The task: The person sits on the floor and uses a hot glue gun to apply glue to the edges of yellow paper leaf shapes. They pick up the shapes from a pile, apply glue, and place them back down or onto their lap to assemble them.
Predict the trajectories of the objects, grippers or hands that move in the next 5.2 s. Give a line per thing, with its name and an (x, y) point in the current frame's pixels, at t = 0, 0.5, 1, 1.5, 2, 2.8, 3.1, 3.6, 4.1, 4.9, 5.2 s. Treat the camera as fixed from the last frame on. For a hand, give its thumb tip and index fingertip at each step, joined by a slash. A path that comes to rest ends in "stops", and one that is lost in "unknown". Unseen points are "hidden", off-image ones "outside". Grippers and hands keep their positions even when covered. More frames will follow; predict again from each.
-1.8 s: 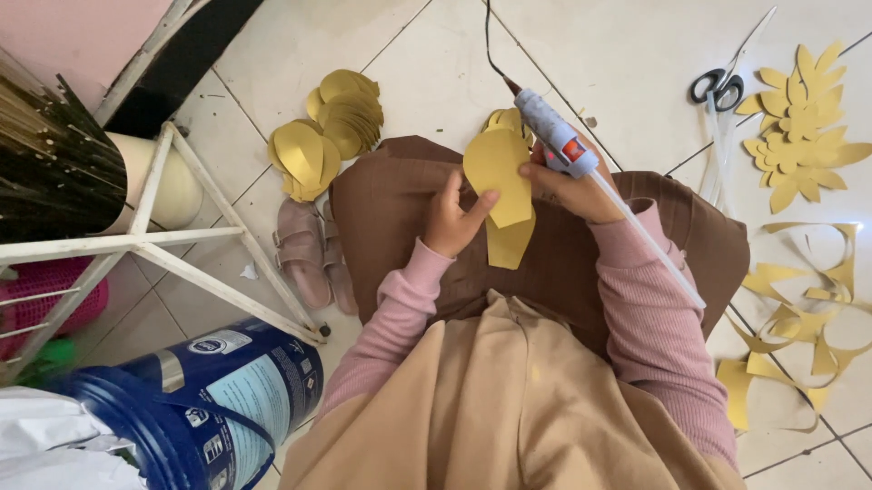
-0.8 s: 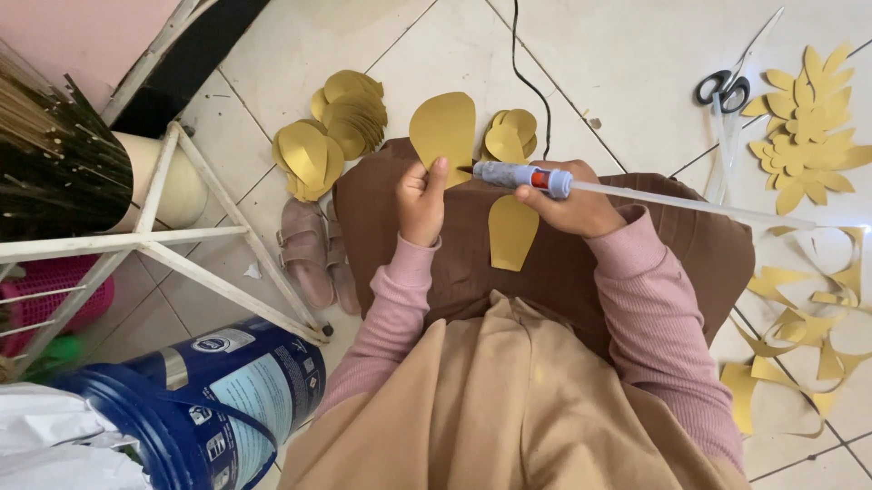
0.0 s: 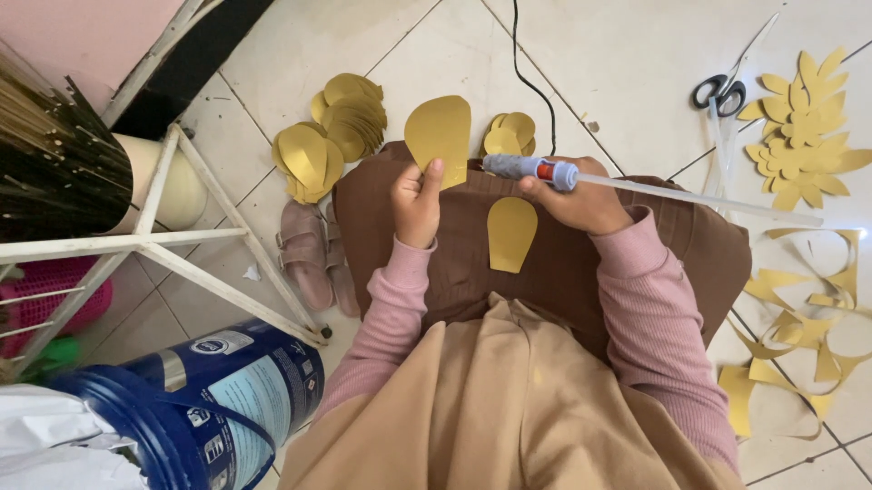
blue hot glue gun: (530, 169) (569, 122) (577, 121) (573, 118) (563, 129) (683, 83) (704, 72) (698, 72) (695, 70) (683, 72) (687, 70)
yellow paper petal: (439, 137) (500, 145) (516, 147) (513, 150) (494, 132) (475, 101) (503, 120) (498, 147) (476, 123) (361, 127) (361, 127)
left hand: (432, 167)/(441, 166) (487, 168)/(491, 181) (507, 173)/(498, 178) (508, 173)/(497, 186) (500, 159)/(495, 164) (485, 142)/(473, 134) (500, 149)/(486, 139) (495, 149)/(477, 144) (458, 123)/(458, 128) (349, 134)/(348, 141) (471, 207)/(460, 205)
right hand: (522, 182)/(543, 189) (510, 176)/(536, 146) (523, 156)/(562, 117) (519, 169)/(533, 159) (503, 168)/(525, 140) (624, 114)/(616, 99) (664, 98)/(674, 89) (664, 92)/(674, 86) (662, 95)/(671, 90) (650, 95)/(664, 85) (654, 93)/(665, 86)

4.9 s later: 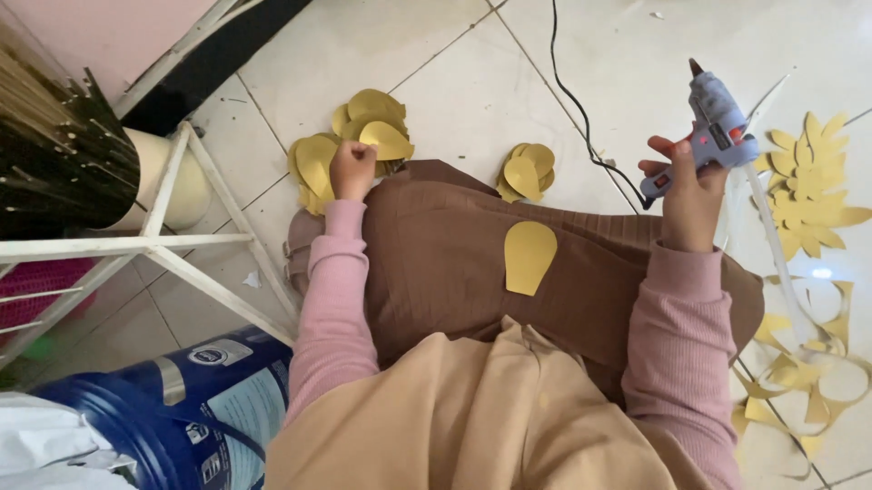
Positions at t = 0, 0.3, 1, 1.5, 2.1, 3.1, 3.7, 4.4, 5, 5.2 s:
blue hot glue gun: (717, 122) (721, 121) (719, 124) (704, 123) (575, 195) (581, 185) (619, 152) (645, 143) (644, 145) (634, 146)
yellow paper petal: (529, 256) (529, 256) (532, 281) (528, 224) (484, 132) (498, 140) (555, 174) (584, 151) (577, 161) (564, 154)
left hand: (371, 147)/(369, 153) (491, 230)/(479, 227) (527, 270)/(529, 249) (509, 210)/(512, 206) (457, 122)/(444, 123) (478, 129)/(464, 126) (545, 153)/(534, 147) (553, 178)/(548, 178) (561, 182)/(553, 190) (557, 173)/(550, 185)
right hand: (684, 141)/(695, 132) (688, 139)/(696, 133) (686, 139)/(692, 142) (672, 141)/(675, 142) (558, 213)/(579, 205) (568, 201)/(592, 203) (559, 202)/(579, 170) (590, 182)/(602, 174) (583, 185)/(600, 170) (567, 192)/(591, 162)

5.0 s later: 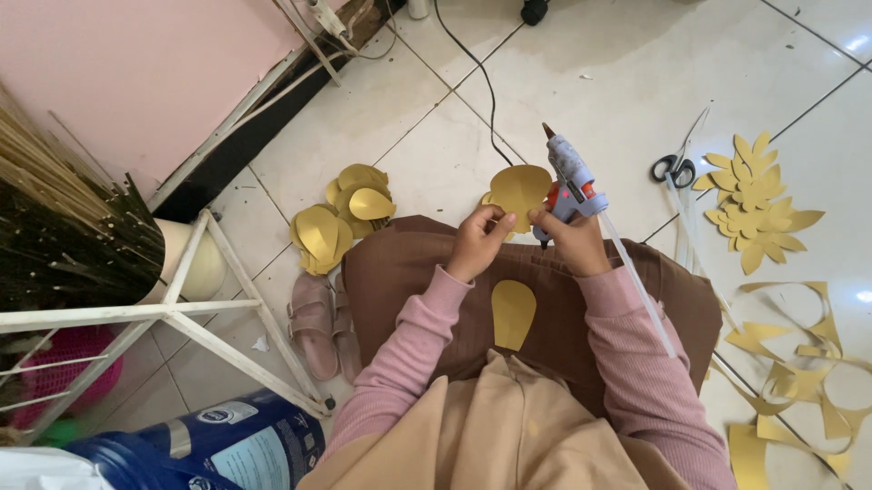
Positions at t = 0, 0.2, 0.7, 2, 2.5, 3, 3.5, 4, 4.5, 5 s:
blue hot glue gun: (572, 174) (566, 176) (562, 180) (564, 177) (569, 175) (571, 172) (521, 220) (524, 216) (530, 212) (563, 178)
yellow paper petal: (520, 195) (507, 190) (505, 194) (379, 202) stops
yellow paper petal: (512, 313) (512, 313) (512, 313) (512, 313) (512, 313) (501, 234) (457, 168) (452, 169) (460, 172) (506, 196)
left hand: (514, 215)/(510, 223) (506, 207)/(504, 218) (520, 209)/(518, 216) (375, 215)/(359, 209) (518, 341)/(489, 335) (483, 247)/(483, 251) (446, 190)/(443, 196) (442, 190)/(440, 197) (445, 193)/(444, 198) (485, 205)/(483, 209)
right hand: (530, 214)/(542, 200) (518, 221)/(535, 195) (510, 220)/(529, 199) (535, 215)/(545, 197) (545, 210)/(553, 192) (550, 201)/(557, 183) (513, 235)/(533, 225) (516, 233)/(533, 226) (523, 226)/(544, 226) (518, 215)/(533, 194)

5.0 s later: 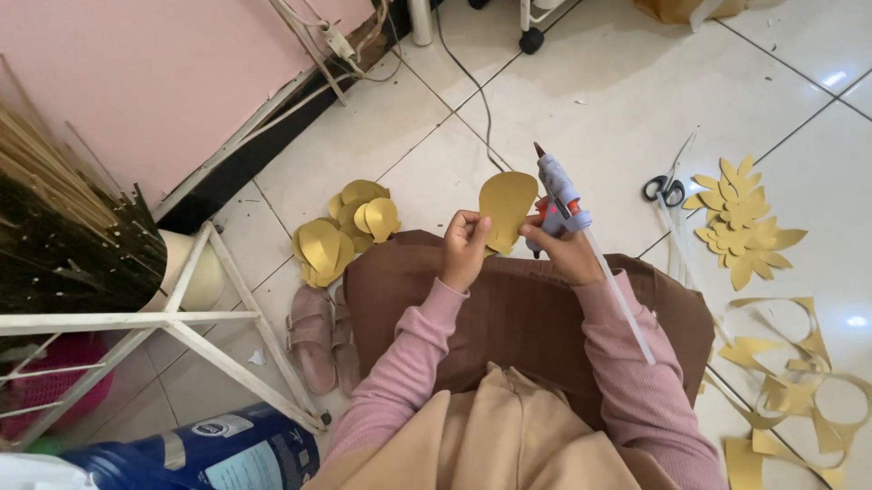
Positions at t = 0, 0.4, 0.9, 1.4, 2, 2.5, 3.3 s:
blue hot glue gun: (560, 193) (573, 192) (568, 196) (564, 194) (558, 195) (634, 174) (578, 185)
yellow paper petal: (507, 208) (524, 203) (524, 216) (508, 209) (508, 200) (351, 185) (370, 208)
left hand: (486, 218)/(484, 222) (496, 225)/(496, 226) (515, 237)/(506, 236) (510, 228)/(505, 234) (512, 224)/(505, 234) (363, 211)/(361, 212) (384, 210)/(375, 216)
right hand: (517, 228)/(532, 209) (536, 220)/(545, 218) (531, 229)/(538, 229) (515, 236)/(534, 209) (516, 235)/(532, 213) (603, 185)/(608, 185) (589, 192)/(598, 197)

